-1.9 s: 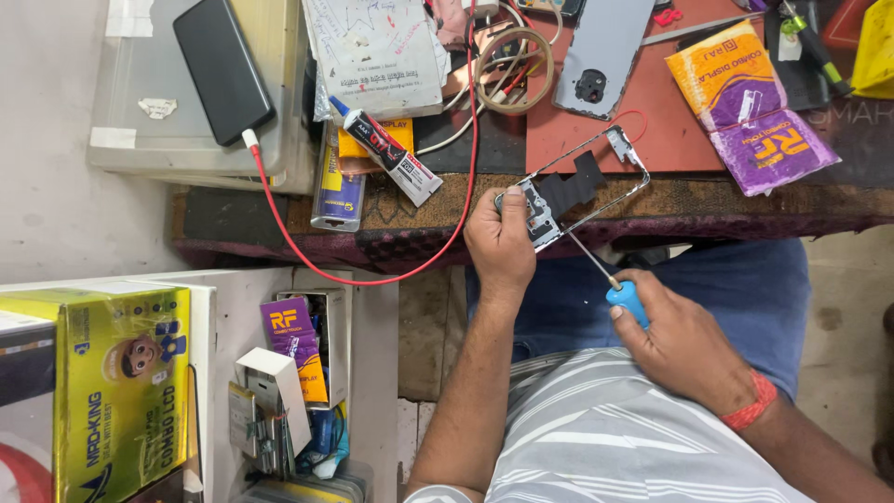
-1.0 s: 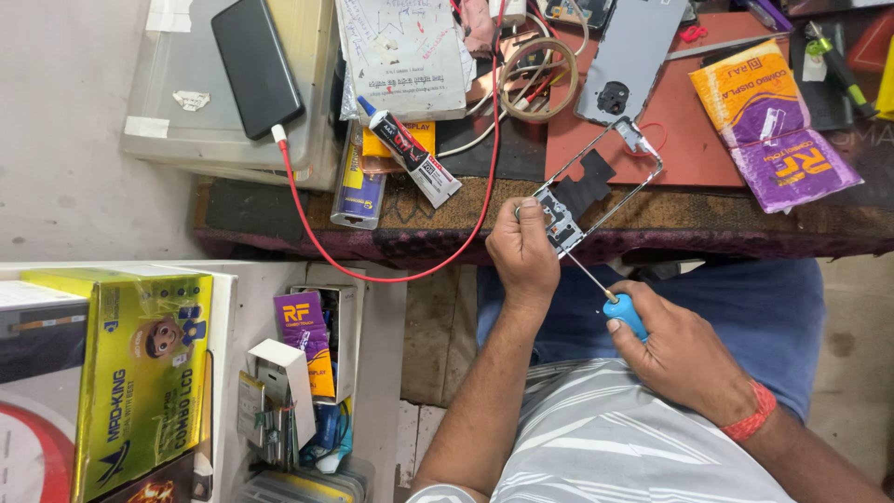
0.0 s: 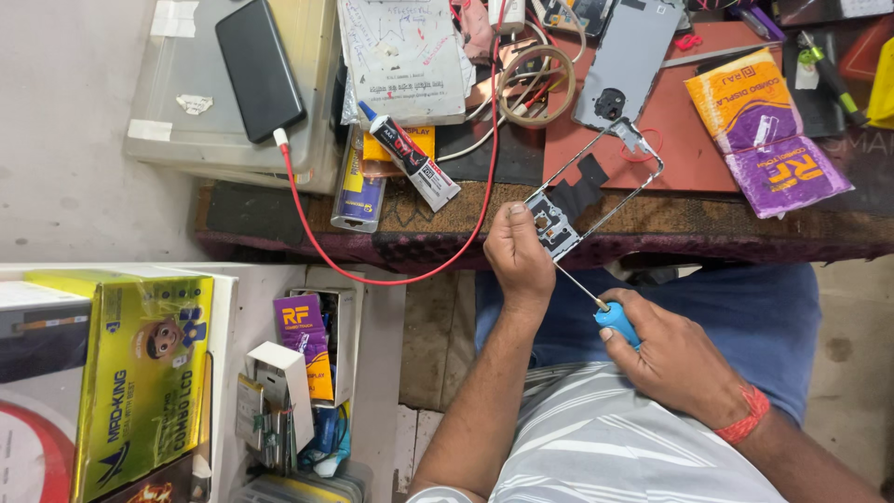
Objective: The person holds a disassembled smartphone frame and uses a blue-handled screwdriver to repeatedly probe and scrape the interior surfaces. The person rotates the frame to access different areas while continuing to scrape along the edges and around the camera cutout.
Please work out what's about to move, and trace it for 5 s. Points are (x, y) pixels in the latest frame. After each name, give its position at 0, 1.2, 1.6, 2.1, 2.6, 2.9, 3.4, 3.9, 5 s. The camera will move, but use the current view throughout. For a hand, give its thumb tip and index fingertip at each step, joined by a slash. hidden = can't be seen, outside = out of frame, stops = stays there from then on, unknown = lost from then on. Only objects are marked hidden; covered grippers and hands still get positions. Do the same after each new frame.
disassembled smartphone frame: (587, 190) (525, 191) (512, 202) (510, 200) (512, 196) (511, 196) (508, 201) (510, 205) (514, 224)
blue-handled screwdriver: (609, 313) (642, 293) (616, 309) (617, 319) (618, 320) (622, 313) (625, 300) (607, 315) (594, 318)
left hand: (517, 206)/(538, 228) (522, 196)/(563, 168) (463, 218)/(550, 181) (470, 216)/(546, 180) (473, 219)/(552, 176) (469, 219)/(550, 177) (452, 220)/(545, 177) (462, 219)/(541, 184) (456, 235)/(527, 183)
right hand: (607, 328)/(607, 297) (633, 310)/(637, 262) (610, 331)/(614, 291) (610, 337)/(619, 294) (612, 341)/(617, 299) (612, 336)/(621, 293) (609, 327)/(616, 287) (599, 335)/(600, 294) (590, 342)/(588, 298)

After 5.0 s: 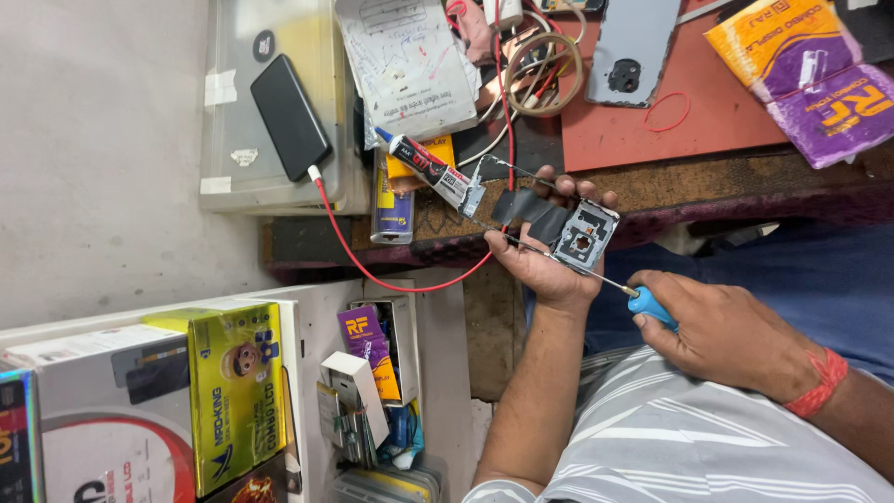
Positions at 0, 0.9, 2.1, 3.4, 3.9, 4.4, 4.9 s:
disassembled smartphone frame: (539, 215) (537, 216) (531, 223) (554, 213) (641, 188) (641, 180) (640, 178)
blue-handled screwdriver: (641, 298) (649, 302) (638, 304) (687, 237) (758, 164) (720, 279) (717, 272)
left hand: (483, 235)/(547, 172) (480, 243)/(543, 177) (483, 263)/(532, 183) (507, 238)/(557, 168) (583, 196)/(604, 172) (585, 199)/(595, 166) (584, 198)/(594, 163)
right hand: (639, 323)/(632, 277) (645, 329)/(638, 286) (636, 326)/(630, 287) (655, 266)/(661, 236) (722, 192)/(746, 149) (715, 295)/(718, 263) (709, 290)/(716, 258)

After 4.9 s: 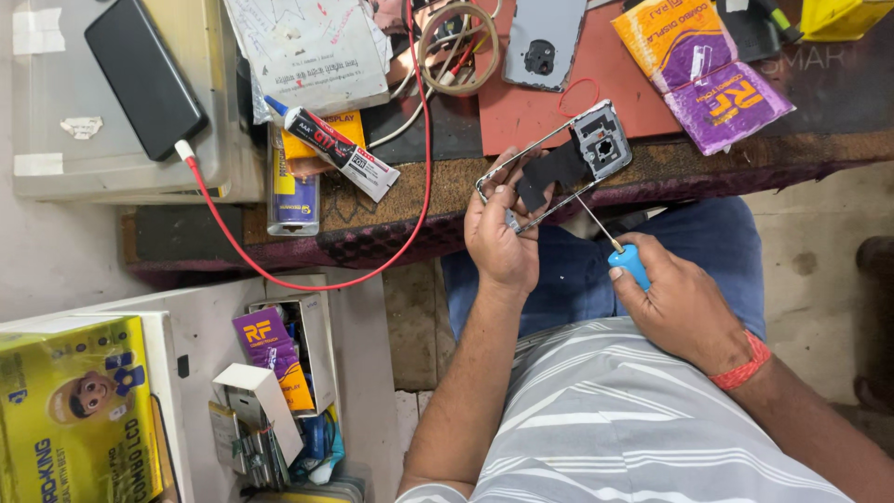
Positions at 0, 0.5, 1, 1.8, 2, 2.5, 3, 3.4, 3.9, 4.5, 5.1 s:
blue-handled screwdriver: (623, 256) (636, 247) (632, 248) (632, 245) (633, 245) (629, 261) (641, 249) (634, 252) (653, 247) (648, 246) (674, 236)
right hand: (617, 273)/(621, 242) (628, 263)/(635, 234) (622, 262)/(628, 234) (621, 259)/(629, 233) (623, 259)/(629, 233) (621, 276)/(627, 246) (630, 263)/(635, 237) (625, 267)/(631, 239) (641, 259)/(649, 235) (637, 261)/(645, 233) (665, 256)/(668, 223)

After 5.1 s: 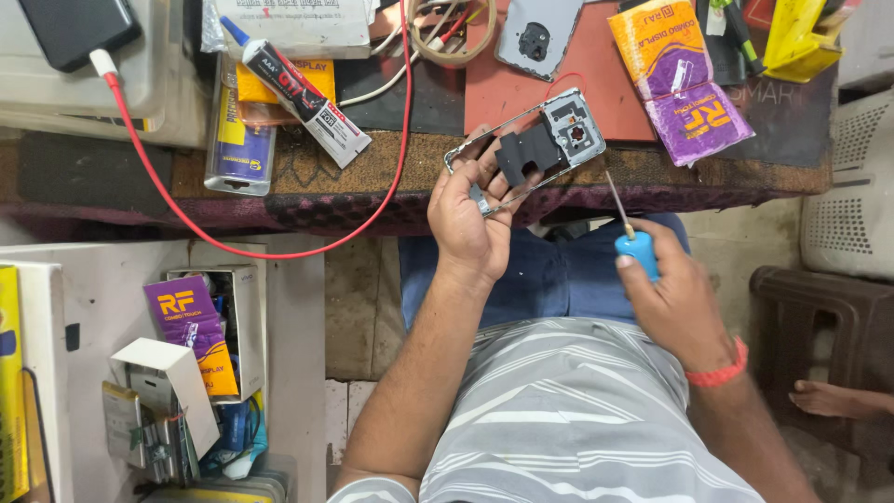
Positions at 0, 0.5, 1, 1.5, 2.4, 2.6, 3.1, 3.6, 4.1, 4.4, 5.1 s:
blue-handled screwdriver: (633, 242) (612, 234) (605, 239) (591, 252) (601, 256) (595, 264) (606, 240) stops
left hand: (464, 159)/(484, 131) (462, 161)/(481, 133) (464, 160)/(484, 132) (465, 165)/(479, 130) (474, 168)/(481, 129) (475, 164)/(481, 126) (476, 168)/(482, 126) (474, 162)/(482, 125) (481, 167)/(486, 122) (485, 169)/(489, 122) (488, 170)/(490, 121)
right hand: (624, 260)/(628, 229) (601, 248)/(607, 225) (597, 255)/(601, 229) (584, 264)/(590, 237) (596, 268)/(602, 241) (588, 279)/(594, 252) (599, 254)/(601, 226) (596, 256)/(599, 228) (601, 254)/(605, 230) (600, 253)/(604, 227) (596, 250)/(601, 224)

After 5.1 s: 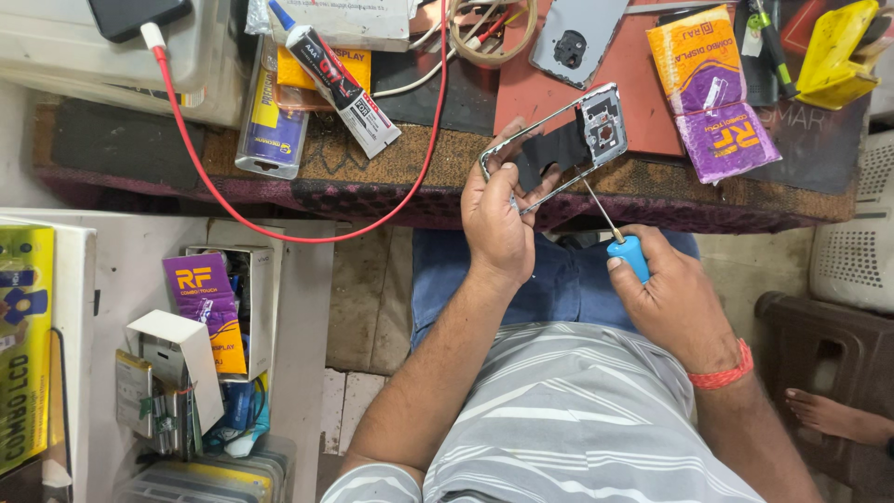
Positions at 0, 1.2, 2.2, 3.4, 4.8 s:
disassembled smartphone frame: (555, 148) (559, 154) (565, 155) (565, 155) (501, 198)
blue-handled screwdriver: (623, 246) (630, 256) (638, 262) (630, 265) (558, 292)
left hand: (513, 172)/(519, 124) (514, 174)/(522, 127) (522, 174)/(534, 130) (520, 172)/(533, 126) (391, 194)/(497, 140)
right hand: (614, 260)/(620, 234) (622, 269)/(628, 242) (630, 274)/(637, 248) (621, 280)/(628, 250) (552, 315)/(564, 279)

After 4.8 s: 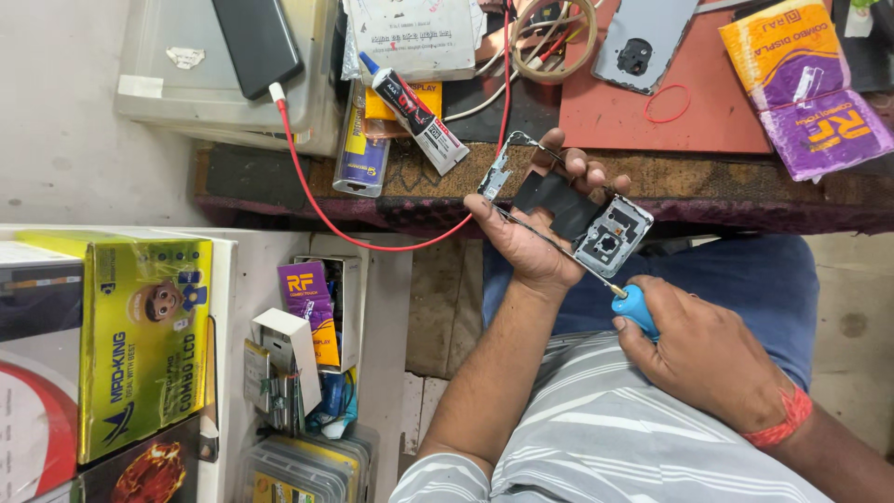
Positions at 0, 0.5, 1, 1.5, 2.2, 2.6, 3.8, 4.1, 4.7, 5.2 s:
blue-handled screwdriver: (627, 299) (628, 300) (629, 302) (629, 303) (628, 303) (628, 302) (647, 303) (645, 309) (642, 307) (638, 302)
left hand: (459, 206)/(559, 152) (461, 202)/(562, 142) (463, 205)/(563, 141) (464, 207)/(562, 148) (465, 207)/(565, 148) (464, 206)/(564, 148) (452, 194)/(531, 137) (460, 179)/(548, 138) (458, 195)/(531, 141) (455, 231)/(502, 158)
right hand: (621, 322)/(634, 286) (620, 325)/(635, 282) (617, 325)/(633, 287) (623, 328)/(634, 288) (622, 328)/(635, 288) (620, 328)/(633, 287) (641, 325)/(647, 286) (637, 331)/(641, 291) (633, 333)/(637, 288) (626, 324)/(630, 287)

